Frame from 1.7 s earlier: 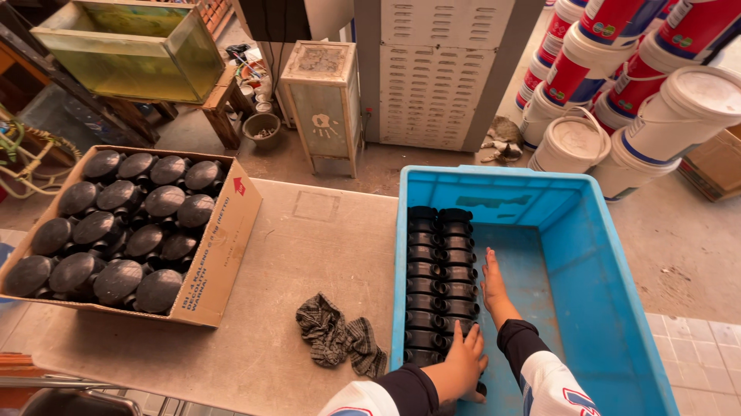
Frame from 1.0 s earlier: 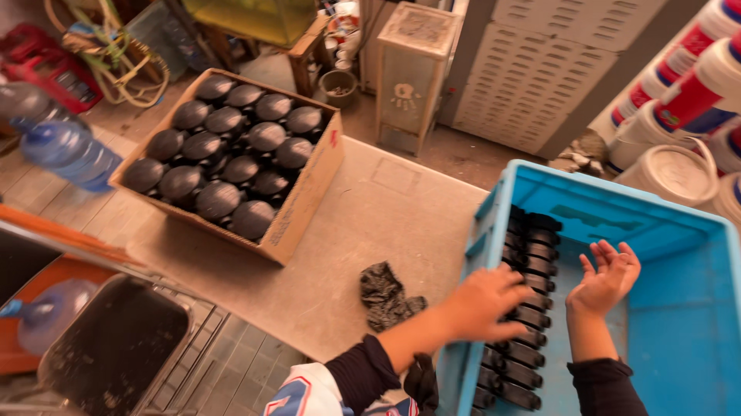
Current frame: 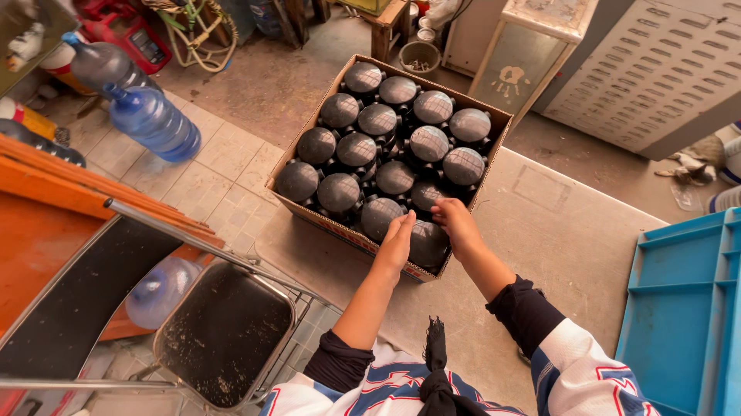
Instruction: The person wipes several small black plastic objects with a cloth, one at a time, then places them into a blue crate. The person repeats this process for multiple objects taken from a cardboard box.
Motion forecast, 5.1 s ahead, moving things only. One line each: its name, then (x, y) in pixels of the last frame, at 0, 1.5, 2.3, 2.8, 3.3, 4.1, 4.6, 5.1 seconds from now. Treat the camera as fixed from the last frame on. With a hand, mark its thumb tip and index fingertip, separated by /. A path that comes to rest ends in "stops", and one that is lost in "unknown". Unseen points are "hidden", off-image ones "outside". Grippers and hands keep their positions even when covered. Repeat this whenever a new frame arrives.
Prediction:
dark checkered cloth: (556, 344) (556, 344) (559, 310) (569, 296) (564, 301) (581, 302) (577, 296) (570, 304)
round black plastic junction box: (425, 243) (527, 304) (532, 306) (538, 304) (540, 305) (546, 307) (550, 309) (551, 297)
left hand: (417, 217)/(411, 224) (543, 293)/(536, 277) (541, 297)/(554, 296) (531, 276)/(559, 278) (530, 277)/(563, 298) (526, 279)/(558, 289) (573, 315)/(564, 298) (555, 284)/(553, 274)
right hand: (435, 201)/(435, 201) (549, 287)/(537, 292) (518, 326)/(526, 297) (551, 299)/(574, 273) (564, 310)/(566, 290) (533, 316)/(532, 297) (568, 297)/(586, 273) (577, 302)/(575, 283)

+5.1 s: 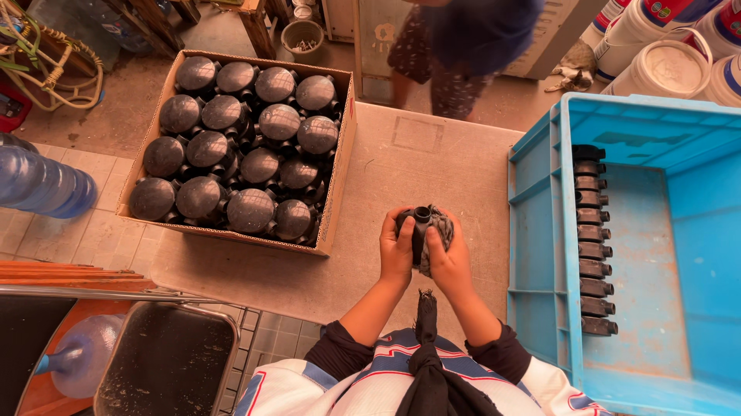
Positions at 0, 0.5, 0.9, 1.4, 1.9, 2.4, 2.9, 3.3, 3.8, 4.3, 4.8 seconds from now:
dark checkered cloth: (439, 233) (423, 227) (426, 248) (436, 228) (439, 234) (433, 244) (429, 244) (440, 242) (466, 237) (456, 230) (438, 233)
round black plastic junction box: (417, 232) (414, 231) (417, 229) (411, 243) (418, 234) (408, 243) (400, 243) (405, 242) (407, 238) (401, 229) (411, 242)
left hand: (413, 219)/(414, 211) (403, 225)/(411, 225) (402, 226)/(437, 227) (405, 247)/(427, 213) (425, 245)/(419, 218) (411, 249)/(404, 225) (395, 243)/(399, 238) (379, 241)/(403, 245) (384, 233)/(395, 230) (376, 226)/(403, 232) (394, 225)/(418, 245)
right hand: (434, 230)/(438, 213) (412, 241)/(427, 209) (415, 273)/(423, 243) (435, 240)/(445, 209) (428, 249)/(437, 218) (438, 229)/(429, 212) (410, 256)/(422, 211) (425, 254)/(458, 229) (458, 231)/(469, 214) (476, 205)/(478, 190) (428, 246)/(432, 210)

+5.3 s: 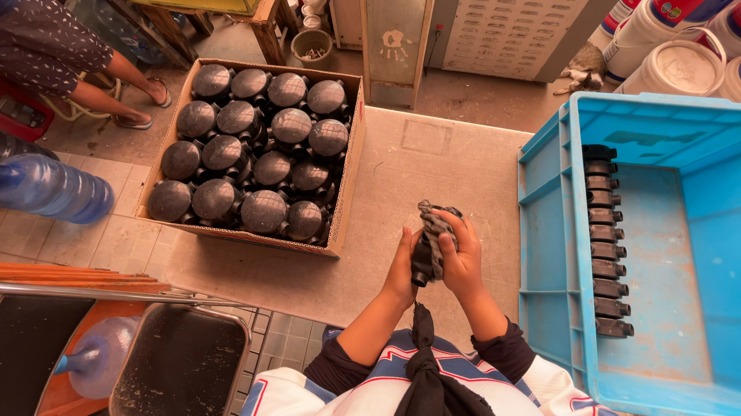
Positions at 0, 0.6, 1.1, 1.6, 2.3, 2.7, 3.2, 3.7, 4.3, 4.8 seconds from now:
dark checkered cloth: (437, 235) (418, 237) (452, 237) (434, 251) (474, 224) (475, 243) (437, 257) (457, 253) (460, 237) (463, 246)
round black plastic junction box: (423, 255) (415, 249) (410, 245) (414, 248) (428, 253) (443, 261) (438, 266) (434, 270) (447, 272) (439, 253)
left hand: (407, 229)/(440, 223) (401, 225)/(434, 227) (380, 224)/(419, 238) (400, 228)/(429, 229) (408, 234)/(431, 246) (441, 248)/(444, 240) (418, 246)/(429, 235) (437, 250)/(459, 266) (454, 288)/(455, 260) (427, 243)/(426, 236)
right hand: (443, 241)/(434, 217) (415, 260)/(414, 231) (444, 241)/(450, 217) (422, 269)/(419, 248) (476, 211)/(478, 198) (468, 220)/(479, 203) (427, 282)/(427, 226) (454, 245)/(451, 225) (471, 220)/(462, 218) (442, 255)/(463, 244)

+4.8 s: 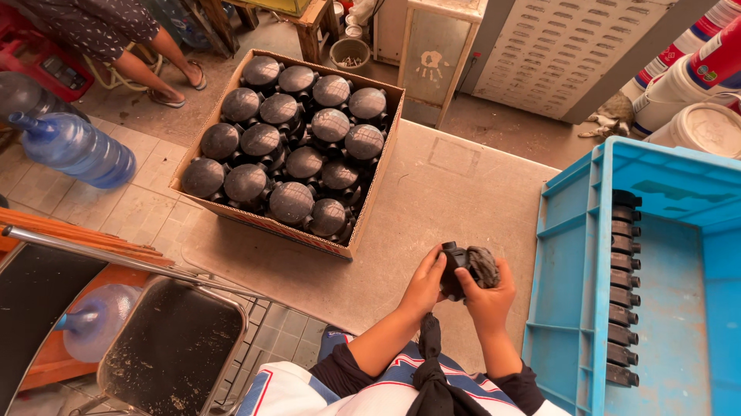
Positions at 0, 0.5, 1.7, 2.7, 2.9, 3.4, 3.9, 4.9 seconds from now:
dark checkered cloth: (480, 267) (477, 248) (461, 264) (412, 262) (419, 272) (442, 281) (452, 290) (456, 295)
round black plastic junction box: (455, 270) (426, 263) (418, 265) (387, 262) (391, 266) (403, 271) (405, 264) (520, 287)
left hand: (445, 259)/(443, 252) (412, 245)/(438, 246) (401, 243)/(407, 254) (380, 243)/(402, 249) (386, 245)/(406, 251) (394, 250)/(425, 254) (406, 250)/(425, 241) (514, 315)/(487, 257)
right hand: (458, 273)/(480, 265) (477, 253)/(479, 247) (448, 282)/(445, 272) (398, 282)/(397, 270) (402, 297)/(406, 276) (448, 279)/(449, 269) (451, 288)/(453, 283) (540, 324)/(537, 291)

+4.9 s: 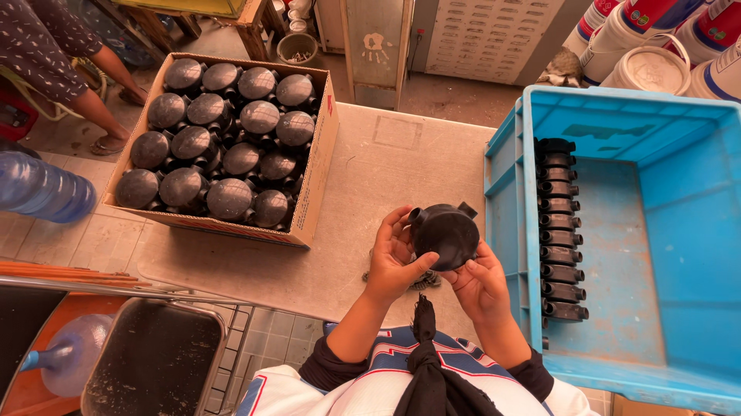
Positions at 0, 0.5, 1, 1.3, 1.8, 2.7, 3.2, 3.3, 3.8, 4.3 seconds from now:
round black plastic junction box: (445, 237) (484, 266) (525, 295) (580, 298) (618, 317) (589, 327) (589, 332) (590, 331) (585, 331) (590, 327)
left hand: (439, 263)/(409, 214) (503, 305)/(456, 231) (477, 263)/(493, 270) (546, 284)/(539, 279) (590, 330)/(593, 307) (571, 323)/(566, 331) (572, 325)/(583, 324) (572, 326)/(570, 331) (573, 319)/(569, 324) (570, 324)/(570, 328)
right hand: (469, 268)/(464, 239) (482, 302)/(489, 271) (526, 310)/(530, 281) (571, 320)/(573, 283) (606, 341)/(596, 313) (568, 349)/(582, 337) (571, 329)/(575, 330) (572, 328)/(576, 328) (572, 339)/(583, 337) (579, 330)/(580, 329)

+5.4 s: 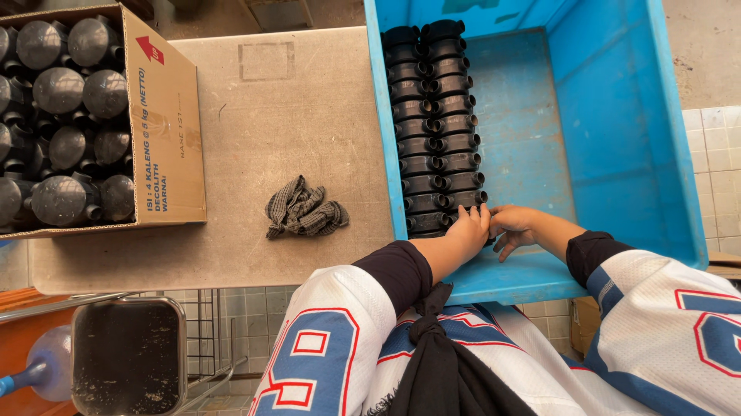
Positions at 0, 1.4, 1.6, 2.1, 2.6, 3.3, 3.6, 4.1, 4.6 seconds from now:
round black plastic junction box: (487, 235) (464, 245) stops
round black plastic junction box: (59, 200) (59, 200) (59, 200) (59, 200) (69, 207) (72, 177) (162, 164) (242, 186) (263, 204)
left hand: (468, 243)/(488, 223) (464, 175)/(460, 149) (380, 151)/(374, 117) (109, 139)/(132, 133) (39, 201)/(62, 197) (36, 179)/(30, 163) (129, 158)/(153, 138) (214, 168)/(245, 171) (242, 184)/(267, 185)
right hand: (485, 246)/(484, 219) (456, 144)/(449, 123) (389, 120)/(383, 95) (137, 137)/(136, 124) (73, 185)/(99, 174) (117, 188)/(124, 150) (189, 184)/(202, 149) (269, 182)/(266, 173) (280, 232)/(275, 193)

